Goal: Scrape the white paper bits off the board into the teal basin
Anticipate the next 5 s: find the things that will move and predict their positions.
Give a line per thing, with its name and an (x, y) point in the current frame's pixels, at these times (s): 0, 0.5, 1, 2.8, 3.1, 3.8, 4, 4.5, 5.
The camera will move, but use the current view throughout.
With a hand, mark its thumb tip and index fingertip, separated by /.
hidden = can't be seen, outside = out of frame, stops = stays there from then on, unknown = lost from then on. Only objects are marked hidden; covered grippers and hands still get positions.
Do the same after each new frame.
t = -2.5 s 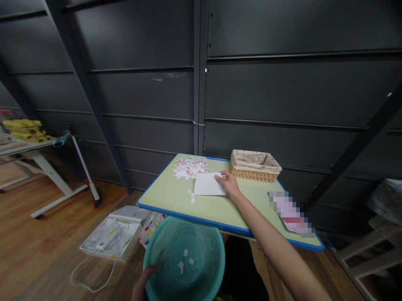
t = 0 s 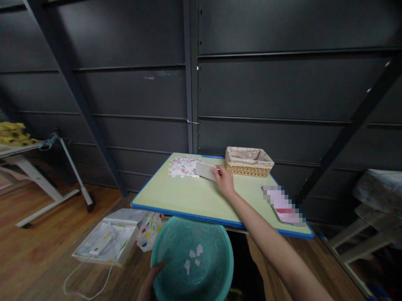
teal plastic basin: (192, 259) (191, 260) (191, 260) hidden (189, 259) (183, 258) stops
white scraper card: (207, 171) (208, 173) (210, 172) (207, 174) (206, 175) (200, 187) (197, 196) (200, 193) (214, 168)
small bunch of white paper bits: hidden hidden (197, 180) (196, 182) (193, 185) (188, 200) (184, 213) hidden hidden
left hand: (167, 261)/(165, 259) (168, 262)/(164, 260) (169, 262)/(157, 254) unknown
right hand: (213, 170)/(212, 170) (215, 168)/(216, 168) (216, 169)/(216, 168) (214, 170)/(214, 169) (213, 170)/(212, 170) (205, 180)/(210, 180) (202, 188)/(207, 186) (204, 186)/(211, 184) (223, 164)/(225, 168)

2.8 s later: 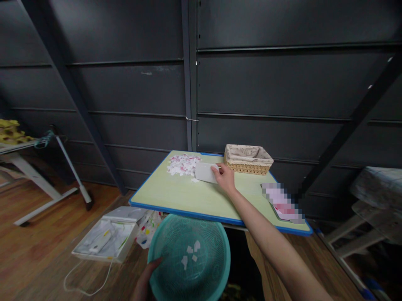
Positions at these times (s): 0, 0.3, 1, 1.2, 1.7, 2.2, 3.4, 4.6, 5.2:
white scraper card: (206, 172) (205, 172) (199, 185) (196, 194) (199, 191) (213, 166) (208, 170) stops
small bunch of white paper bits: (195, 180) (192, 182) (187, 198) (183, 211) hidden hidden hidden hidden hidden
right hand: (213, 167)/(213, 167) (212, 168)/(212, 168) (204, 178)/(209, 178) (201, 186)/(206, 184) (203, 184)/(210, 182) (223, 162)/(224, 166) (216, 166)/(215, 167) stops

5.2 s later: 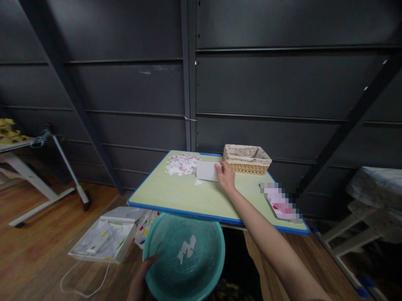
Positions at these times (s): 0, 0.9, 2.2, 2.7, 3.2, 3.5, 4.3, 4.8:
white scraper card: (208, 171) (209, 171) (204, 177) (210, 174) (201, 179) (194, 187) (210, 166) (207, 168)
small bunch of white paper bits: (199, 182) (198, 184) (195, 188) (195, 188) (192, 192) (188, 200) hidden hidden
right hand: (217, 165)/(216, 166) (218, 164)/(217, 165) (211, 169)/(216, 171) (218, 168)/(220, 170) (207, 174)/(214, 175) (200, 184)/(208, 182) (216, 163)/(217, 165) (212, 168)/(213, 167)

